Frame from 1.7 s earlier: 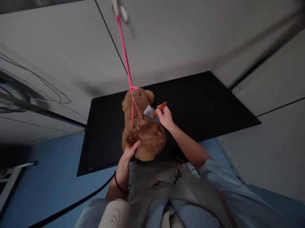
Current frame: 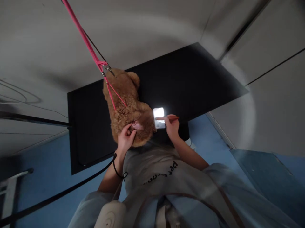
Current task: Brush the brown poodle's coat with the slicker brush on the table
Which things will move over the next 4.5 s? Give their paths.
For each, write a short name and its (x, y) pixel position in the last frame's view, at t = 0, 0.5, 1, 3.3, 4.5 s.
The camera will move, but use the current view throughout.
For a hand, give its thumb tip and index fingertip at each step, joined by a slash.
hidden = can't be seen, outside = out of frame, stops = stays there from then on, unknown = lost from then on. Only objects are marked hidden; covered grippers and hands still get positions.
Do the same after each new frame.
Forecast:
slicker brush with orange handle: (161, 118) (151, 126) hidden (163, 118) (144, 141)
left hand: (135, 130)/(132, 125) (136, 131)/(132, 123) (137, 131)/(132, 123) (135, 128)/(131, 127) (129, 129)/(134, 124)

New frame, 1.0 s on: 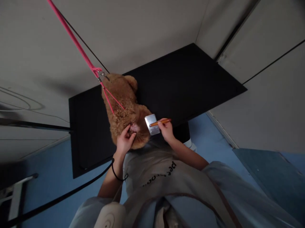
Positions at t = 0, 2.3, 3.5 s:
slicker brush with orange handle: hidden (159, 119) (141, 142)
left hand: (134, 133)/(129, 125) (132, 130)/(129, 129) (126, 131)/(131, 126)

